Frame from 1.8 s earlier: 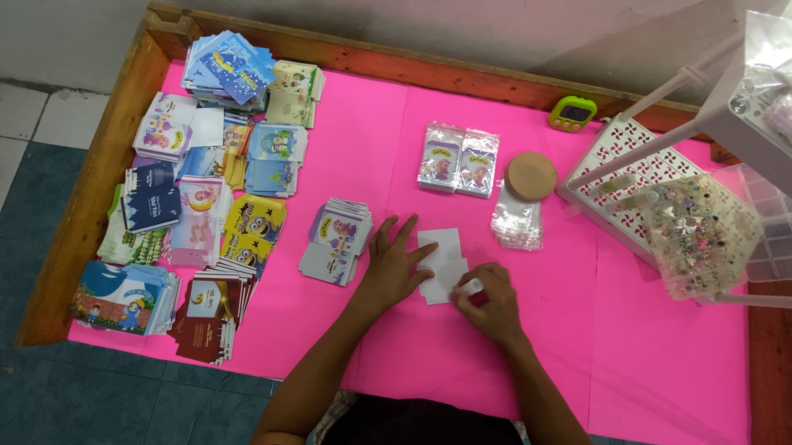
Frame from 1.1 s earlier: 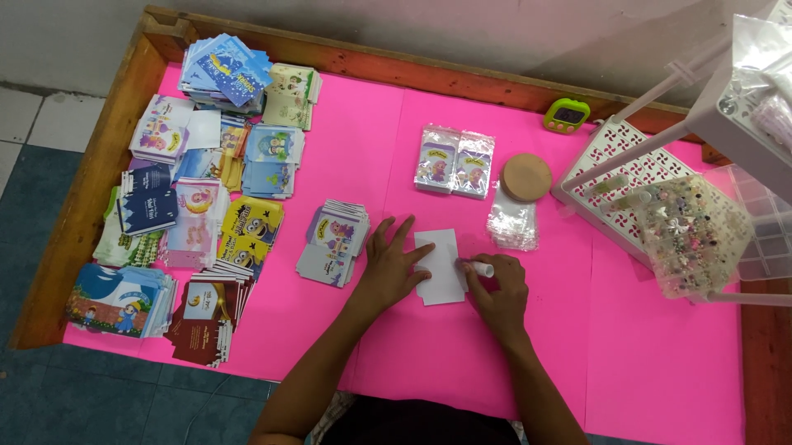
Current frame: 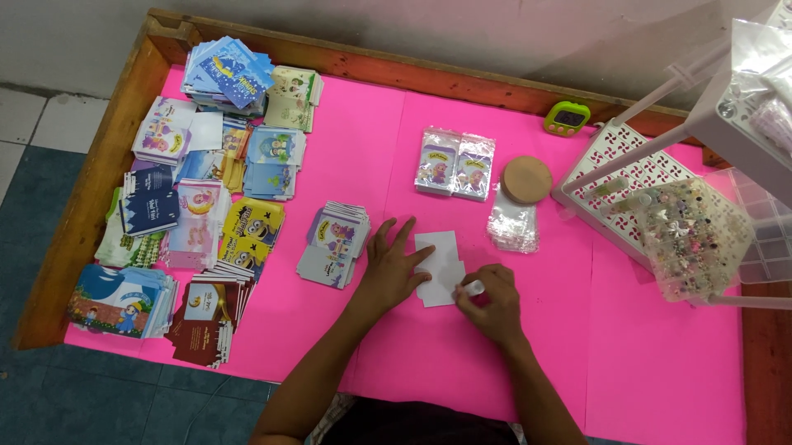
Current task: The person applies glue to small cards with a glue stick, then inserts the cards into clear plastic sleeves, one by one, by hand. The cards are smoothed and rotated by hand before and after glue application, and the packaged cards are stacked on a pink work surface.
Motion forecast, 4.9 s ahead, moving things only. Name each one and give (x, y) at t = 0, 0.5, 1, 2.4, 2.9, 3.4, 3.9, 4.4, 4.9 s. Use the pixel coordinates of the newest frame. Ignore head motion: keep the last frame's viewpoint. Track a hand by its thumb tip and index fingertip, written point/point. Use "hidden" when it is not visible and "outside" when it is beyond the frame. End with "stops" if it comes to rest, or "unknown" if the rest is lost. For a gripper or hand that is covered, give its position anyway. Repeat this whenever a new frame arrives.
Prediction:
glue stick: (471, 289) (482, 273) (458, 300) (542, 245) (563, 243) stops
left hand: (427, 275)/(431, 250) (427, 275)/(438, 266) (427, 274)/(436, 273) (445, 308)/(440, 287) (438, 294)/(433, 291) (430, 291)/(427, 287) (417, 291)/(425, 287) (414, 291)/(430, 289) (410, 293)/(427, 281)
right hand: (458, 285)/(464, 284) (470, 268)/(476, 266) (445, 298)/(448, 295) (527, 256)/(553, 249) (543, 251)/(585, 235) (455, 292)/(458, 291) (430, 297)/(438, 301) (463, 297)/(471, 302) (425, 295)/(435, 301)

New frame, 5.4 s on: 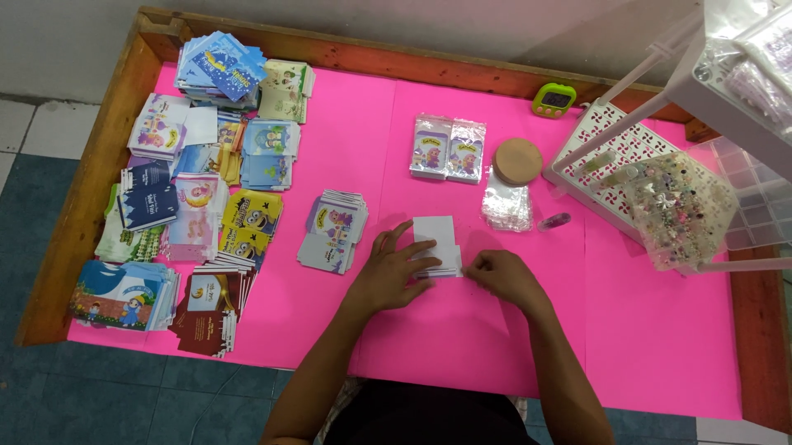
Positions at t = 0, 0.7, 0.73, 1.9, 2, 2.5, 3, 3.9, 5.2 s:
white and purple printed card envelope: (437, 247) (453, 288) stops
left hand: (430, 282)/(437, 264) (455, 293)/(450, 277) (454, 292)/(449, 277) (443, 277)/(444, 265) (445, 276)/(444, 264) (443, 274)/(444, 265) (445, 273)/(447, 262) (447, 268)/(447, 264) (448, 265)/(447, 266)
right hand: (469, 272)/(475, 278) (449, 260)/(453, 247) (450, 260)/(452, 246) (469, 265)/(471, 262) (461, 255)/(464, 260) (456, 262)/(458, 270) (478, 267)/(483, 275) (472, 263)/(477, 271) (451, 255)/(460, 264)

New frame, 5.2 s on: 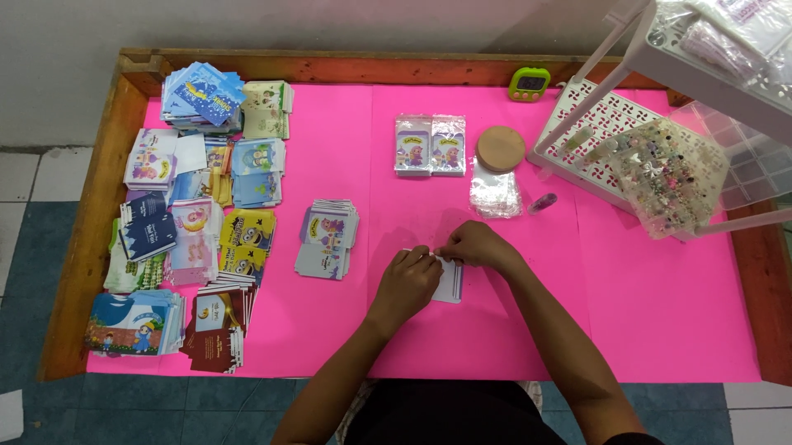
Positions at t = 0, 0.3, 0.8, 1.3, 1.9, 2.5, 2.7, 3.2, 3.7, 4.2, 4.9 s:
white and purple printed card envelope: (448, 282) (448, 282) (449, 280) (449, 279) (444, 284) (448, 212) (435, 220) (431, 225) (436, 227) (426, 238) (428, 274)
left hand: (438, 264)/(438, 265) (439, 263)/(443, 257) (442, 263)/(443, 259) (441, 262)/(442, 259) (437, 261)/(439, 261) (415, 245)/(389, 221) (431, 254)/(418, 238) (433, 260)/(424, 258) (434, 258)/(429, 252) (442, 272)/(419, 238) (422, 251)/(422, 251)
right hand: (442, 254)/(453, 262) (459, 259)/(468, 266) (459, 256)/(467, 264) (478, 263)/(488, 270) (459, 270)/(464, 267) (449, 244)/(451, 236) (432, 245)/(438, 247) (450, 236)/(443, 242) (443, 237)/(445, 222) (432, 259)/(433, 230) (430, 261)/(428, 257)

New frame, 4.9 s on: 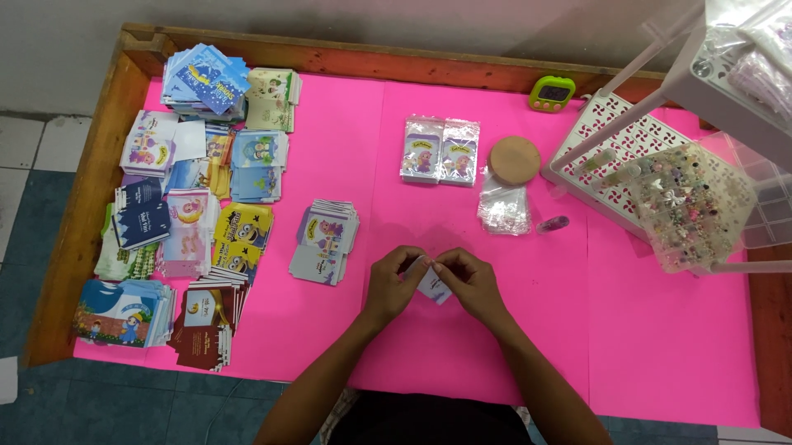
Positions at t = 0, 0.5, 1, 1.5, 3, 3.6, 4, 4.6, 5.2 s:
white and purple printed card envelope: (432, 283) (429, 291) (425, 289) (394, 261) (425, 281) (421, 278) (418, 264) (416, 265) (424, 264)
left hand: (427, 259)/(427, 259) (432, 266)/(430, 266) (420, 258)/(422, 264) (376, 235)/(383, 238) (421, 259)/(422, 261) (414, 251)/(413, 256) (402, 242)/(406, 250) (403, 241)/(405, 250) (408, 246)/(407, 243)
right hand: (435, 269)/(433, 265) (438, 272)/(433, 282) (440, 277)/(442, 290) (445, 277)/(442, 290) (432, 268)/(424, 269) (436, 269)/(429, 267) (436, 264)/(442, 252) (438, 263)/(441, 256) (444, 259)/(453, 236)

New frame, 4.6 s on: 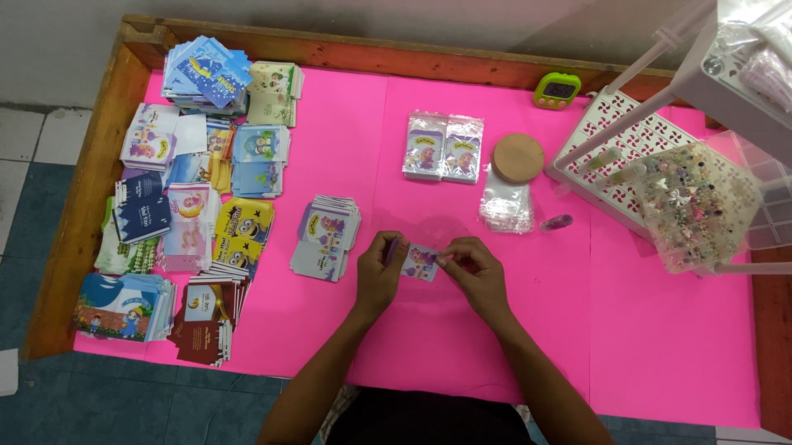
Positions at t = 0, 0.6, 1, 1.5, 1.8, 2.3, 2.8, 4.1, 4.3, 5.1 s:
white and purple printed card envelope: (418, 262) (426, 262) (433, 274) (431, 283) (431, 289) (425, 281) (425, 271) (425, 279) (415, 263) (457, 261)
left hand: (405, 238)/(407, 248) (410, 243)/(409, 240) (414, 245)/(415, 237) (427, 257)/(424, 259) (429, 260)/(428, 264) (421, 253)/(418, 261) (419, 248)/(418, 249) (417, 250)/(417, 253) (397, 239)/(399, 240) (444, 263)/(441, 253)
right hand: (440, 260)/(444, 253) (446, 256)/(456, 233) (445, 256)/(444, 249) (438, 263)/(436, 260) (436, 267)/(432, 267) (442, 268)/(439, 269) (449, 258)/(445, 256) (444, 269)/(444, 280) (453, 271)/(455, 279) (491, 217)/(503, 195)

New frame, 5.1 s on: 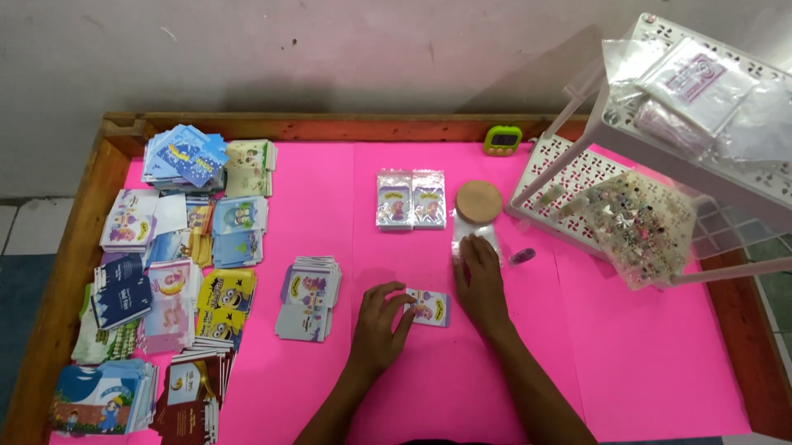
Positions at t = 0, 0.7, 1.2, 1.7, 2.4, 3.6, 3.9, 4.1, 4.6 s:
white and purple printed card envelope: (427, 308) (425, 310) (397, 312) (411, 309) (408, 300) (396, 296) (406, 293) stops
clear plastic sleeve: (474, 241) (466, 246) (376, 296) (358, 281) (372, 290) (393, 295) (401, 293) stops
left hand: (414, 310)/(412, 301) (410, 311)/(408, 304) (384, 298)/(392, 280) (362, 286)/(353, 268) (371, 289)/(363, 272) (401, 308)/(381, 271) (383, 294)/(380, 289) (386, 296)/(377, 300) (390, 297)/(385, 297)
right hand: (455, 262)/(464, 240) (466, 261)/(474, 239) (406, 330)/(387, 315) (409, 317)/(413, 294) (409, 302)/(409, 286) (411, 308)/(406, 293) (414, 302)/(411, 295) (411, 307)/(409, 299) (411, 300)/(418, 302)

